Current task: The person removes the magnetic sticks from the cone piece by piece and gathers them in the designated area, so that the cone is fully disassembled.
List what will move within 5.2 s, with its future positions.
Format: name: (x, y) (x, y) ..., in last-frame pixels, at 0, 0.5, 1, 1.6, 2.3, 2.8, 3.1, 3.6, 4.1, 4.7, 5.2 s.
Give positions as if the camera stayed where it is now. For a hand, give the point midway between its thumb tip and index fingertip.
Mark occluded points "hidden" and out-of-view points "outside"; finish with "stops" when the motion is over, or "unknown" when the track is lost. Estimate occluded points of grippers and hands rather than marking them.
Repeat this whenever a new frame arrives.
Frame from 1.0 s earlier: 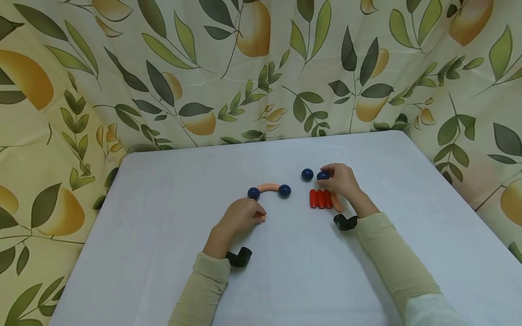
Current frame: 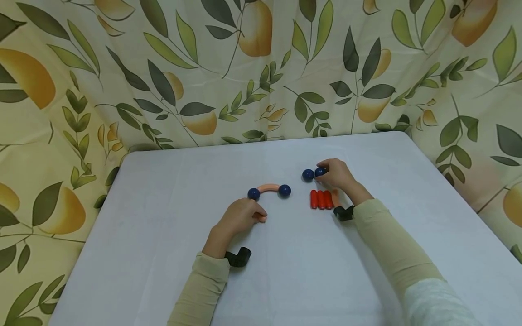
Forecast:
curved peach magnetic stick: (262, 218) (265, 220) (271, 220) (264, 217) (264, 219) (275, 223) (293, 216) (319, 202) (343, 194) (347, 199) (345, 200)
dark blue magnetic ball: (254, 194) (254, 194) (256, 198) (256, 199) (258, 204) stops
left hand: (275, 218) (278, 218) (284, 218) (271, 198) (270, 204) stops
right hand: (326, 172) (328, 172) (299, 196) (273, 218) (279, 223) (289, 225) (307, 218) (333, 205) (354, 197) (357, 204) (355, 204)

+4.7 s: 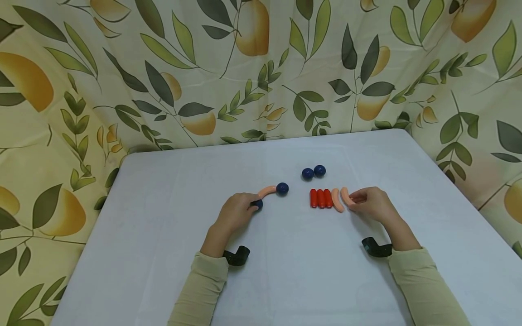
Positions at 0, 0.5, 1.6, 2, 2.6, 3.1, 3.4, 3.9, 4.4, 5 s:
dark blue magnetic ball: (258, 205) (258, 204) (268, 215) (274, 216) (272, 221) (275, 222) (283, 223) (309, 193) (335, 168) (334, 170)
curved peach magnetic stick: (267, 190) (267, 190) (270, 197) (270, 198) (262, 208) stops
dark blue magnetic ball: (282, 189) (282, 188) (282, 191) (282, 191) (268, 193) (264, 194) stops
left hand: (269, 203) (269, 204) (280, 217) (278, 212) (274, 212) (278, 218) (278, 219) stops
right hand: (357, 202) (355, 203) (285, 220) (275, 221) (278, 223) (282, 224) (291, 223) (317, 193) (343, 169) (342, 170)

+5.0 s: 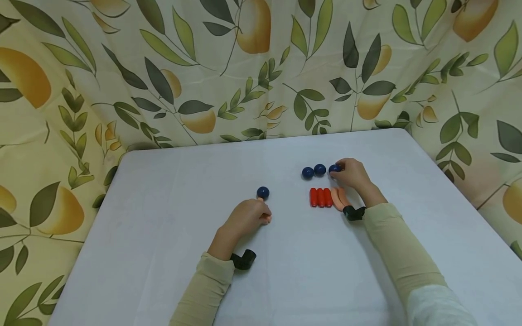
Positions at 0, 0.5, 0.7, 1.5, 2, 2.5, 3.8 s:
curved peach magnetic stick: (263, 211) (264, 211) (264, 210) (266, 213) (266, 212) (264, 210) (352, 193)
dark blue magnetic ball: (263, 193) (263, 193) (263, 193) (262, 194) (261, 193) (262, 194) (288, 179)
left hand: (278, 222) (277, 221) (278, 221) (276, 198) (272, 189) (273, 192) (299, 177)
right hand: (342, 170) (340, 169) (341, 168) (292, 197) (278, 212) (276, 212) (360, 197)

